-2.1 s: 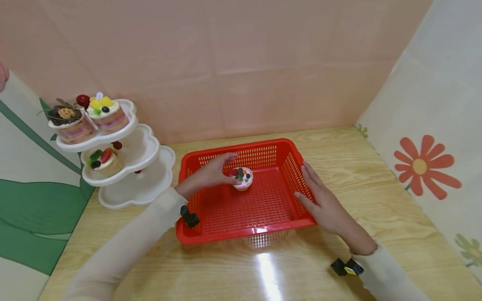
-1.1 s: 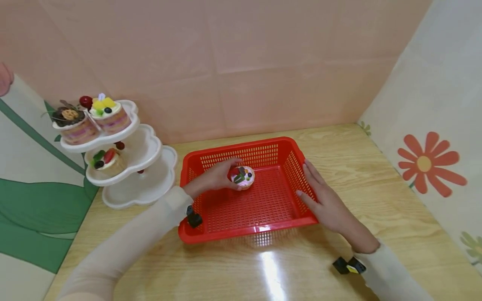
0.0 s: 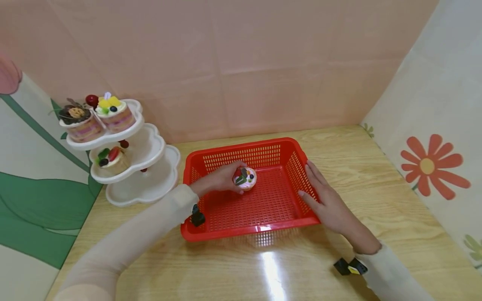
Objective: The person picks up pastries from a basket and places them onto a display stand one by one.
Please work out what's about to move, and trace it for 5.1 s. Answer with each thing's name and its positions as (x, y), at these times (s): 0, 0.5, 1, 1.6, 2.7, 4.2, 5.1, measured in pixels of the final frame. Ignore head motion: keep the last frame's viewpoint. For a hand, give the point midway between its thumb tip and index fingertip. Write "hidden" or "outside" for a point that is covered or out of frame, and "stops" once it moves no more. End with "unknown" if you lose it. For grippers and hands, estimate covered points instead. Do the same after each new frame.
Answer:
round cake with pink icing and strawberry: (245, 178) (245, 179) (246, 179) (247, 179) (239, 164) (204, 159) (169, 153)
left hand: (255, 180) (255, 182) (255, 182) (257, 181) (251, 166) (216, 159) (183, 152)

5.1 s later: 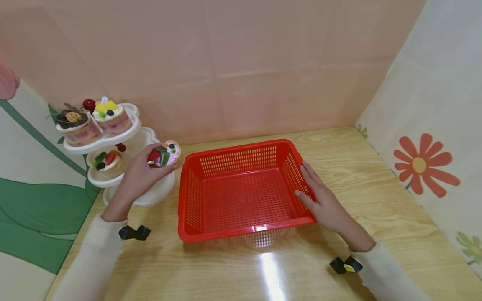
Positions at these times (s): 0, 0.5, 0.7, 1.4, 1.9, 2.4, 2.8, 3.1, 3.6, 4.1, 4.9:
round cake with pink icing and strawberry: (166, 156) (158, 153) (157, 154) (155, 154) (151, 151) (147, 148) (146, 146) stops
left hand: (179, 155) (170, 153) (169, 154) (167, 153) (161, 150) (157, 148) (157, 145) (156, 144) (155, 142) stops

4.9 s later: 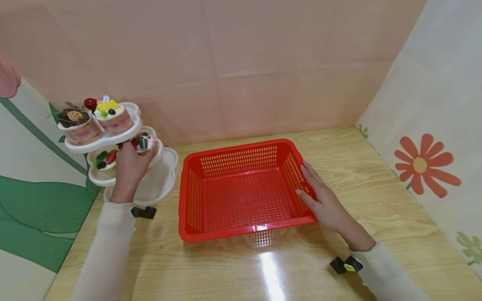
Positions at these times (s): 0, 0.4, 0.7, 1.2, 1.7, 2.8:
left hand: (152, 142) (152, 144) (151, 143) (147, 142) (148, 141) (151, 155)

